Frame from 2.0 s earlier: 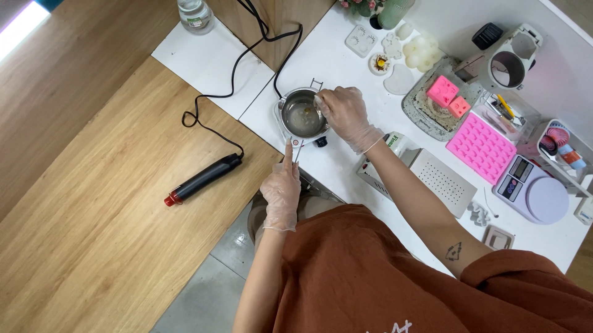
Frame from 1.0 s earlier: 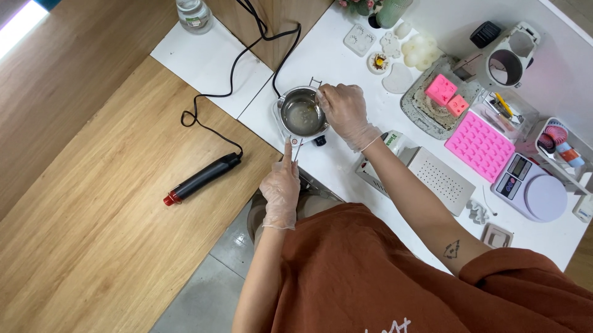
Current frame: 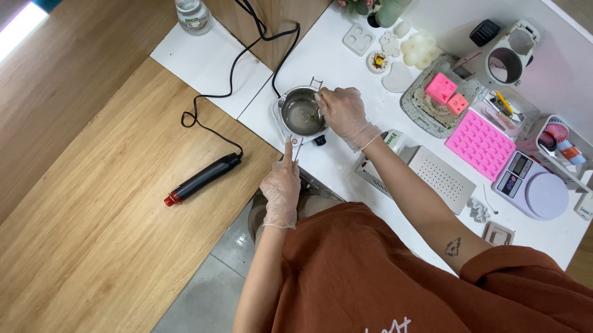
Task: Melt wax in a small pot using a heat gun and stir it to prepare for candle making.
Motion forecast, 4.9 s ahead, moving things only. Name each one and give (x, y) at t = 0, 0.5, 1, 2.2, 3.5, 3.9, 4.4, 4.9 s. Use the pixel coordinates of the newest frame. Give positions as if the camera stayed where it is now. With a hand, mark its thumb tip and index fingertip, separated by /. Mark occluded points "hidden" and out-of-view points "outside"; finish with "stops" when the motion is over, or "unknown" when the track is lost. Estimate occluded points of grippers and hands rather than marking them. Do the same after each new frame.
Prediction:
small stirring spoon: (319, 105) (318, 106) (316, 111) stops

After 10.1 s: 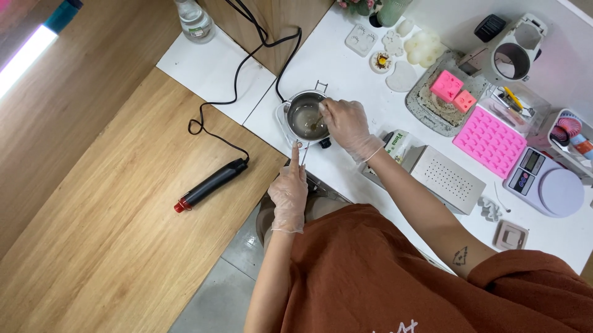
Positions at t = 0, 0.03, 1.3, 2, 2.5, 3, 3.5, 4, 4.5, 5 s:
small stirring spoon: (319, 118) (320, 113) (321, 107) (311, 119) (308, 113) (316, 103) (316, 103) (312, 105) (311, 112) (310, 116)
right hand: (319, 105)/(323, 112) (321, 104)/(323, 111) (326, 88)/(324, 100) (315, 99)/(315, 110) (318, 100)/(311, 110) (317, 97)/(316, 105) stops

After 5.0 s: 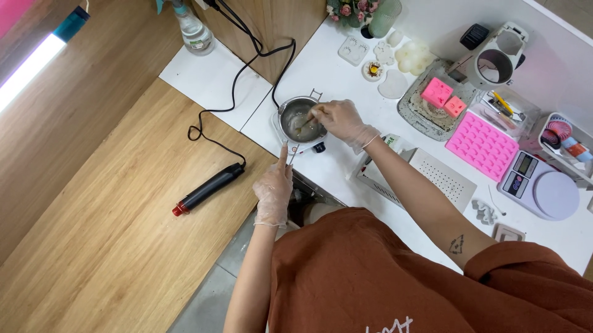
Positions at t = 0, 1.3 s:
small stirring spoon: (307, 122) (313, 112)

